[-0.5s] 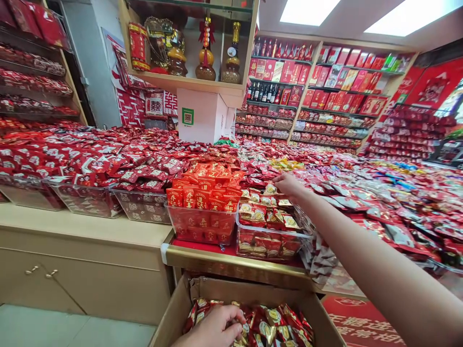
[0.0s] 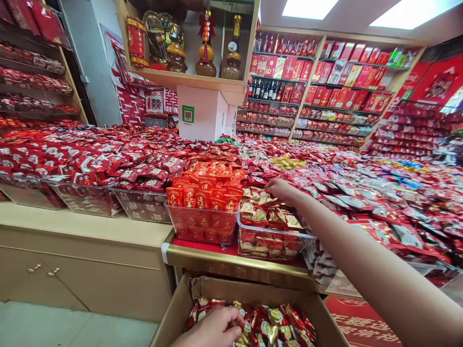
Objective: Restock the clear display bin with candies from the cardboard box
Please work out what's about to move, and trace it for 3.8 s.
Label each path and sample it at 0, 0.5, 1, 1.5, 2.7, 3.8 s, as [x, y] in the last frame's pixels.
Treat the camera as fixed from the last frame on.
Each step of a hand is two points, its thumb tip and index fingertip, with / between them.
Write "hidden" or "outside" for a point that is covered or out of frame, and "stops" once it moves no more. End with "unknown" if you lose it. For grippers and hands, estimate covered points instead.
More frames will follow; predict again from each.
red and gold wrapped candy: [266, 197] [276, 194] hidden hidden hidden hidden
left hand: [238, 331]/[242, 330] [232, 336]/[241, 334] [232, 339]/[239, 335] [228, 340]/[235, 336] [241, 342]/[241, 325] [246, 301]/[243, 301]
right hand: [265, 193]/[264, 192] [276, 188]/[276, 190] [276, 193]/[277, 195] [271, 203]/[265, 197] [243, 328]/[236, 324] [259, 287]/[259, 296]

